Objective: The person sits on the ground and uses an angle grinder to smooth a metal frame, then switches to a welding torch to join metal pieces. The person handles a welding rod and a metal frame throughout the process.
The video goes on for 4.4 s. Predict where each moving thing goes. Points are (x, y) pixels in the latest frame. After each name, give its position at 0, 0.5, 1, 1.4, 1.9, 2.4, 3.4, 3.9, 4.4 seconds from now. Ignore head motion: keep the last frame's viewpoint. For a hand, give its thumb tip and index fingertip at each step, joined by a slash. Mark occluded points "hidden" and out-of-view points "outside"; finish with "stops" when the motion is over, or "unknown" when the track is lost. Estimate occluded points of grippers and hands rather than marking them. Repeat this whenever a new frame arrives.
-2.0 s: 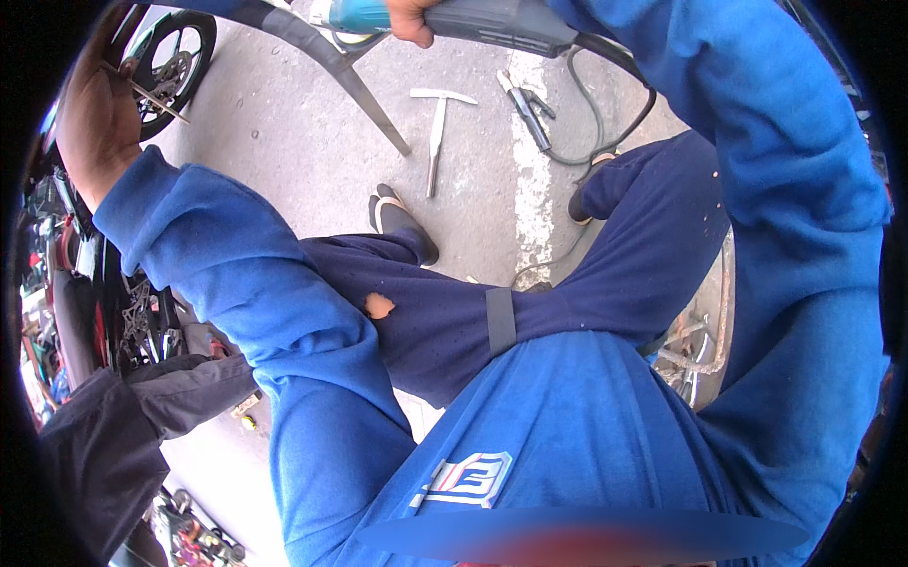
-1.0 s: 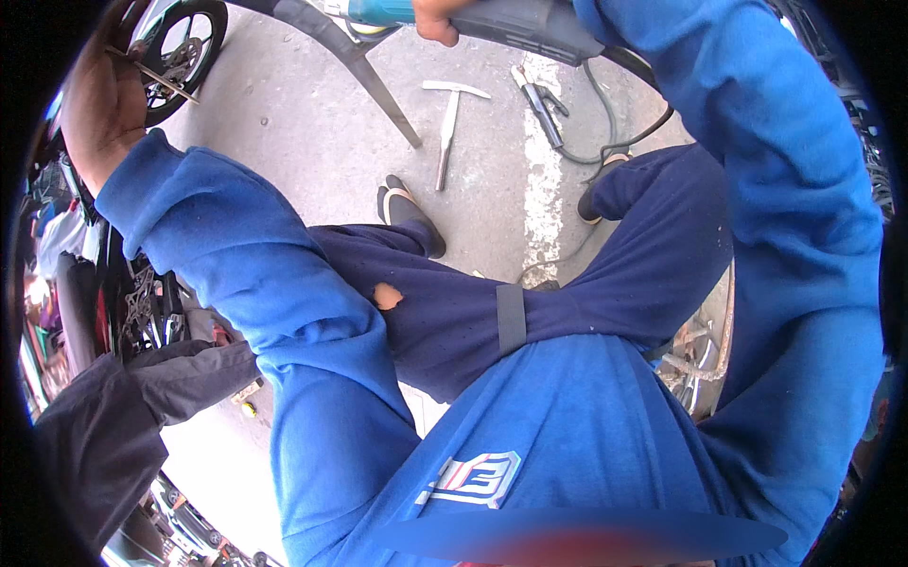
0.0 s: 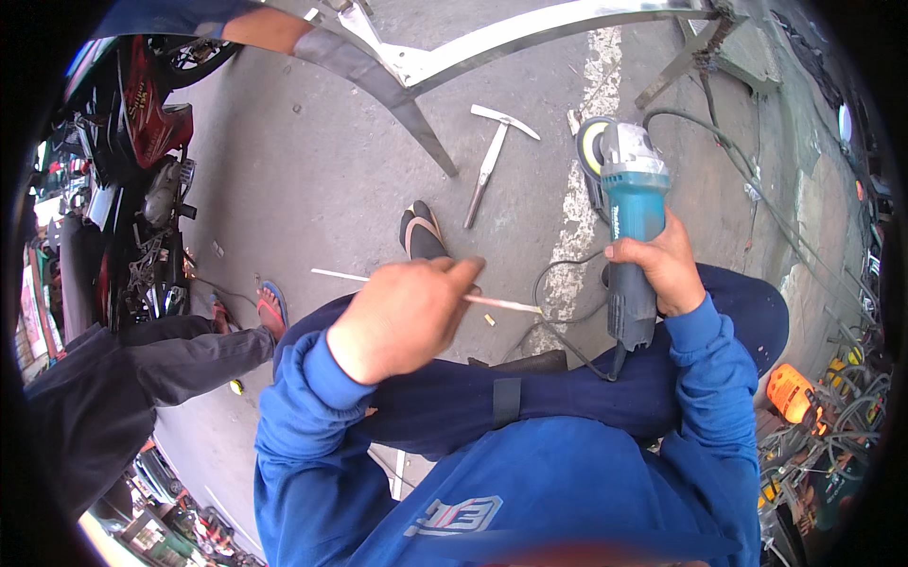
teal angle grinder: (633, 220) (586, 192) (577, 231) (585, 236) (563, 205) (547, 190) (529, 185) stops
thin welding rod: (426, 291) (534, 308) (545, 283) (494, 222) (492, 216) (524, 240) (498, 236) (505, 237) (507, 235)
left hand: (456, 302)/(468, 268) (570, 336)/(589, 301) (568, 331)/(580, 308) (554, 240)/(530, 217) (530, 221)/(513, 198) (534, 224)/(504, 210) (539, 234)/(512, 213) (543, 238)/(517, 218) (548, 233)/(515, 216)
right hand: (615, 249)/(621, 212) (575, 223)/(578, 211) (580, 206)/(568, 215) (572, 180)/(557, 180) (534, 187)/(516, 180) (558, 257)/(554, 256) unknown

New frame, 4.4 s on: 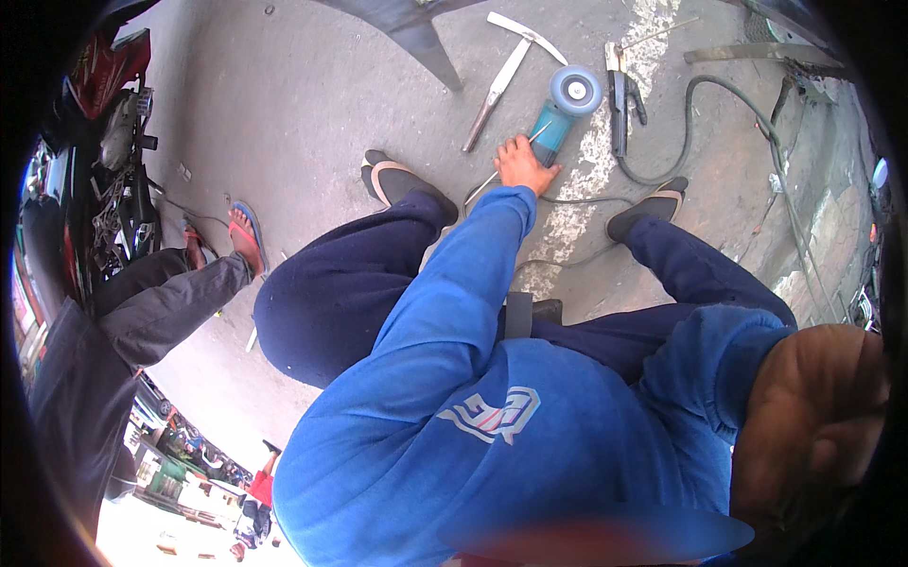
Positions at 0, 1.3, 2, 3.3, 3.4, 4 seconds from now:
teal angle grinder: (555, 125) (551, 216) stops
thin welding rod: (511, 162) (499, 121) (321, 529) (341, 454) (342, 449) (355, 517)
metal chipping hammer: (505, 77) (511, 75) (667, 163) (637, 109) (627, 103) (601, 94)
left hand: (557, 167)/(522, 142) (521, 125)/(506, 126) outside (260, 454)/(254, 461) (256, 451)/(250, 457) outside

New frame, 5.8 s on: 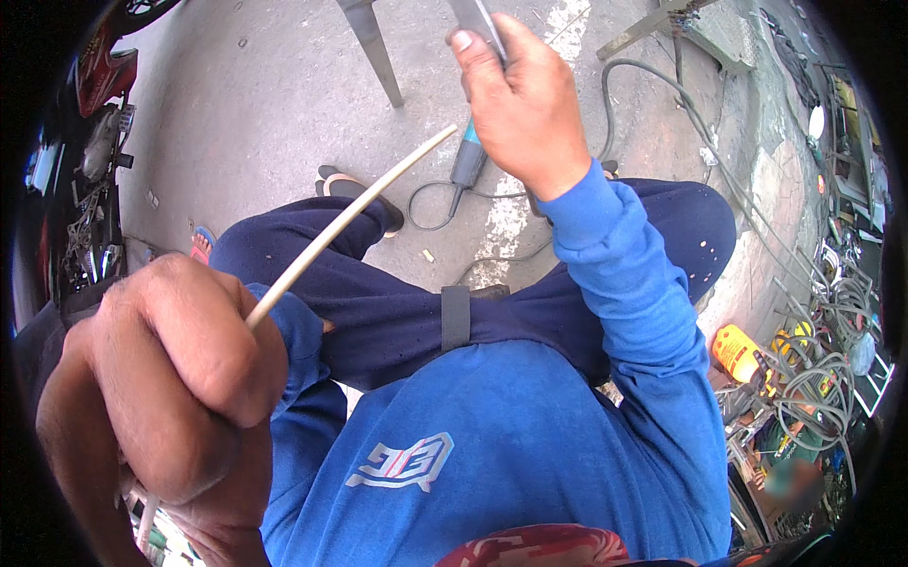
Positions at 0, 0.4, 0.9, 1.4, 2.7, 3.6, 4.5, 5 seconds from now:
thin welding rod: (257, 316) (257, 313) (252, 311) (256, 315) (262, 308) (256, 311) (253, 313) (295, 395)
metal chipping hammer: (482, 28) (505, 32) (499, 36) (489, 35) (470, 40) (478, 28) (493, 33) (437, 144)
left hand: (121, 471)/(134, 510) (135, 473)/(146, 518) (146, 466)/(149, 513) (165, 472)/(158, 535) (143, 442)/(150, 506) (129, 432)/(145, 484) (149, 456)/(176, 505) (161, 485)/(161, 495)
right hand: (463, 42)/(469, 45) (464, 35)/(470, 39) (461, 36)/(465, 42) (462, 44)/(468, 41) (452, 41)/(461, 41) (450, 39)/(462, 50) (457, 40)/(463, 54) (457, 179)/(466, 176)

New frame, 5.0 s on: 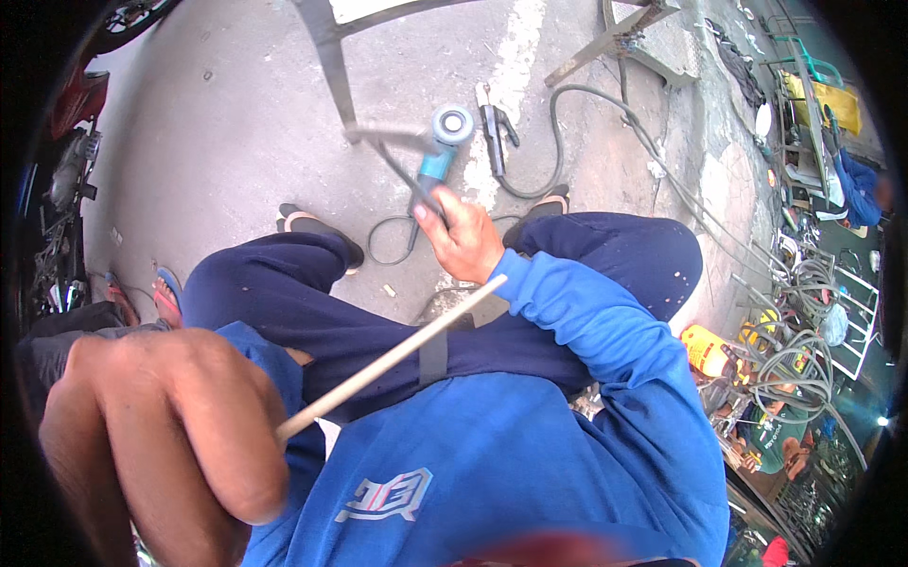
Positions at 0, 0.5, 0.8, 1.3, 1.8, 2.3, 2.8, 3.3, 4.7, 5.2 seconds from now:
thin welding rod: (288, 428) (238, 383) (239, 198) (389, 172) (415, 230) (515, 233) hidden hidden (508, 236) (509, 241)
metal chipping hammer: (406, 177) (365, 180) stops
welding electrode holder: (492, 128) (492, 128) (493, 111) (495, 112) (673, 219) (630, 167) (583, 195) (578, 181) (737, 153) (739, 157)
left hand: (162, 529)/(160, 541) outside/(198, 553) (262, 208)/(273, 172) (423, 172)/(448, 187) (442, 239)/(433, 224) (542, 245)/(562, 222) (553, 325)/(567, 277) (549, 307)/(574, 256) (512, 297)/(546, 235) (519, 300)/(544, 233)
right hand: (419, 212)/(427, 208) (403, 194)/(410, 173) (487, 157)/(512, 141) (503, 145)/(518, 130) (682, 230)/(636, 213) (683, 267)/(588, 232) (597, 321)/(543, 214) (590, 293)/(536, 224) (718, 185)/(687, 170) (718, 192)/(685, 175)

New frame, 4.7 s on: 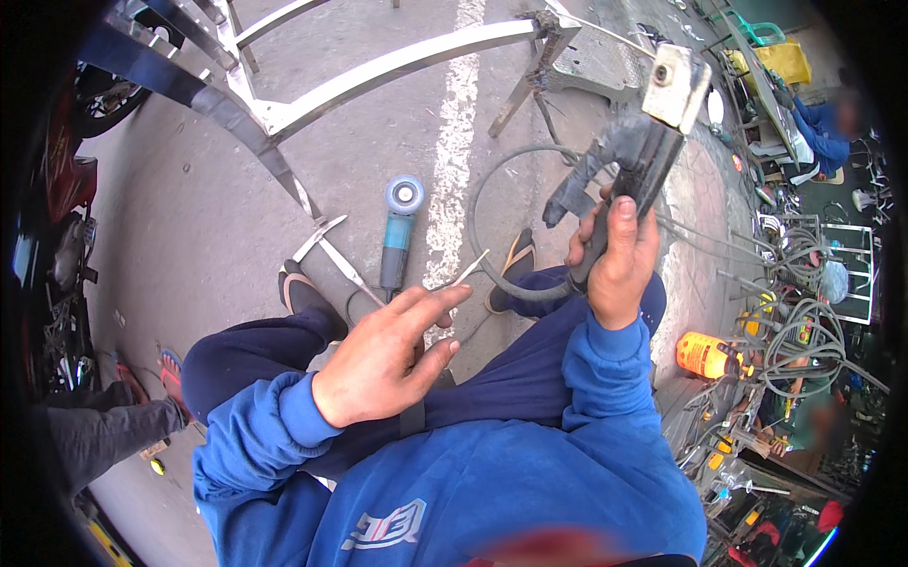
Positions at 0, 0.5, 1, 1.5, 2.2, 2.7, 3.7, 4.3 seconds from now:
thin welding rod: (433, 298) (432, 302) (434, 300) (433, 297) (430, 306) (430, 307) (423, 314) (440, 330)
welding electrode holder: (645, 156) (645, 159) (641, 155) (639, 153) (638, 152) (638, 152) (649, 159) (523, 251)
left hand: (447, 350)/(466, 290) (451, 351)/(464, 289) (453, 352)/(464, 287) (452, 352)/(465, 288) (447, 354)/(471, 318) (448, 355)/(465, 325) (447, 357)/(462, 325) (483, 317)/(481, 301)
right hand: (627, 196)/(602, 191) (628, 204)/(601, 196) (625, 202)/(601, 196) (624, 201)/(600, 196) (625, 202)/(599, 196) (624, 203)/(601, 197) (630, 209)/(604, 196) (534, 365)/(473, 326)

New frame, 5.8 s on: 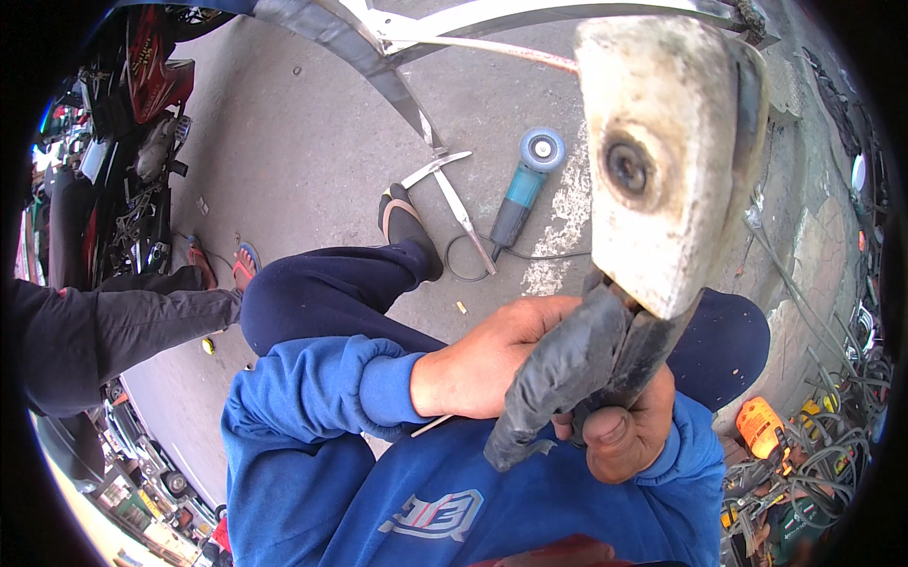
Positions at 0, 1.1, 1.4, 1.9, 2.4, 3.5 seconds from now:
thin welding rod: (443, 420) (443, 420) (446, 422) (451, 417) (514, 361) (502, 351)
welding electrode holder: (641, 283) (647, 279) (640, 283) (651, 266) (839, 257) (833, 249)
left hand: (604, 367)/(611, 346) (607, 362)/(615, 338) (607, 365)/(614, 339) (602, 348)/(603, 324) (570, 380)/(580, 339) (566, 374)/(582, 323)
right hand: (584, 439)/(559, 306) (598, 439)/(562, 302) (597, 435)/(572, 295) (648, 419)/(608, 286) (816, 309)/(782, 267) (806, 296)/(779, 259)

